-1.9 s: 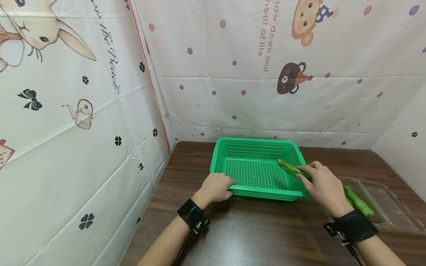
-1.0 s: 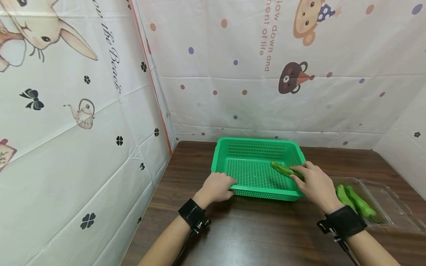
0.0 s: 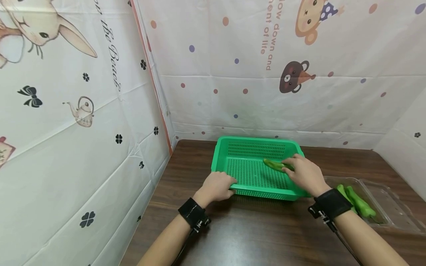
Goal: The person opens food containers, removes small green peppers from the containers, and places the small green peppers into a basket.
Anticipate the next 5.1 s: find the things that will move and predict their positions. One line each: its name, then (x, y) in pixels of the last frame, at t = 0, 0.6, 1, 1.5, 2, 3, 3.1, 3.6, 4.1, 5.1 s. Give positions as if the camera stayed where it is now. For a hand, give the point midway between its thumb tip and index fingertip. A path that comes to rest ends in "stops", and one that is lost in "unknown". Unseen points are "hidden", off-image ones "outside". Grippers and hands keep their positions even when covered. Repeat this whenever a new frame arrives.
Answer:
small green pepper: (277, 166) (275, 165) (272, 166) (271, 166) (271, 165) (267, 163) (267, 162) (266, 164) stops
right hand: (285, 169) (282, 168) (278, 168) (278, 167) (276, 167) (272, 162) (272, 162) (272, 163) (270, 164) (272, 168)

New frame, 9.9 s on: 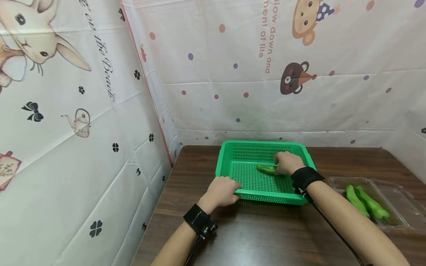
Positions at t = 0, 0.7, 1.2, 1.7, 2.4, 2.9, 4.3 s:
right hand: (279, 169) (282, 163) (290, 159) (305, 159) (323, 173) (334, 181) (348, 193)

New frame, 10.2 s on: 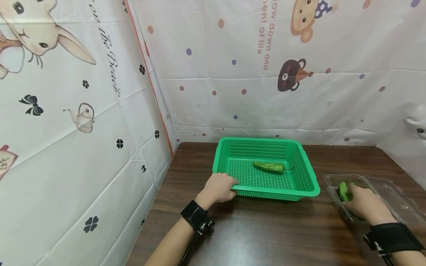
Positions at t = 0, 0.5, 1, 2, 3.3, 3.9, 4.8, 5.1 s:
small green pepper: (345, 195) (345, 194) (347, 193) (350, 190) (349, 180) (344, 177) (330, 171) (325, 169)
right hand: (351, 201) (350, 201) (351, 200) (355, 196) (357, 186) (348, 183) (332, 177) (327, 175)

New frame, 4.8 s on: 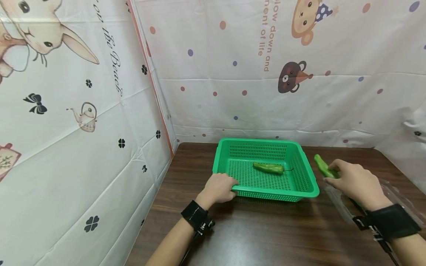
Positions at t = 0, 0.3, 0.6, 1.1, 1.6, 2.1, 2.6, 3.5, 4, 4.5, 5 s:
small green pepper: (329, 171) (324, 170) (317, 168) (310, 168) (302, 166) (294, 164) (288, 165) (278, 169) (273, 169) (271, 169) (269, 170)
right hand: (331, 178) (326, 176) (321, 175) (313, 174) (306, 171) (297, 170) (291, 170) (284, 170) (283, 168) (279, 165) (277, 167)

